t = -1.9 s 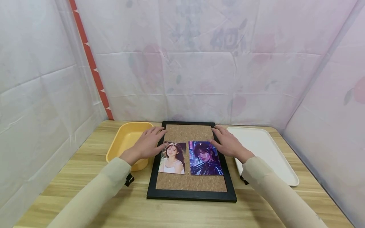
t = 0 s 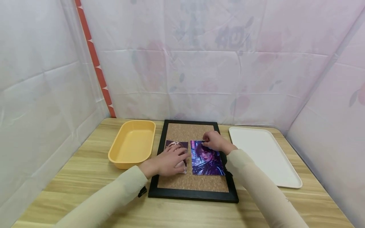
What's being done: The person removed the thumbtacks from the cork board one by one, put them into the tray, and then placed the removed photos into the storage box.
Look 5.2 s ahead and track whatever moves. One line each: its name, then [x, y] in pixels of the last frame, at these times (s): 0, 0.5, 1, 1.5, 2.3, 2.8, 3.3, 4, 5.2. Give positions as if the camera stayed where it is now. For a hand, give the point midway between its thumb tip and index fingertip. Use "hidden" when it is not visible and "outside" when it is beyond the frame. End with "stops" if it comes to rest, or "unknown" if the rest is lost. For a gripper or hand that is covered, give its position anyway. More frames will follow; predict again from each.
left hand: [192, 163] [199, 166] [203, 166] stops

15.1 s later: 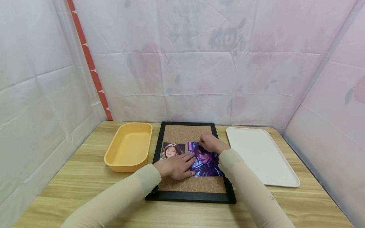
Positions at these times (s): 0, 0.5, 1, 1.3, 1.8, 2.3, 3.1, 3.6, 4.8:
small metal thumbtack: hidden hidden hidden [201, 143] [201, 143] [205, 143] [208, 144] [211, 144] [224, 145]
right hand: [204, 146] [205, 146] [204, 145] [205, 144] [206, 144] [208, 146] [212, 147] [215, 147] [228, 147]

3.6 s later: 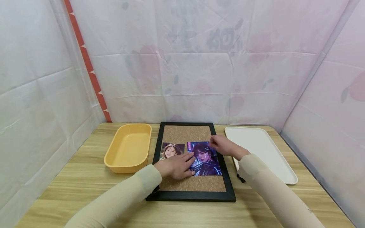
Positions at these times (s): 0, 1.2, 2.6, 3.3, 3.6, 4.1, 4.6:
small metal thumbtack: [210, 144] [223, 145] [237, 147] hidden hidden hidden hidden
right hand: [214, 146] [227, 146] [242, 150] [248, 151] [249, 151] stops

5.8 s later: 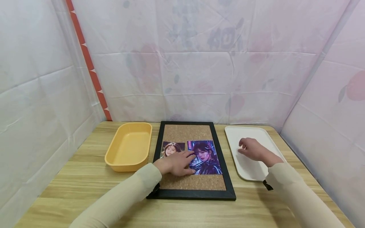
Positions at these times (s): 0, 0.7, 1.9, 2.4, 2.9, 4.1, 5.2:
left hand: [200, 165] [197, 165] [180, 164] [177, 164] [176, 163] [180, 167] [178, 164]
right hand: [244, 150] [232, 148] [211, 148] [200, 146] [192, 145] [206, 144] [210, 137]

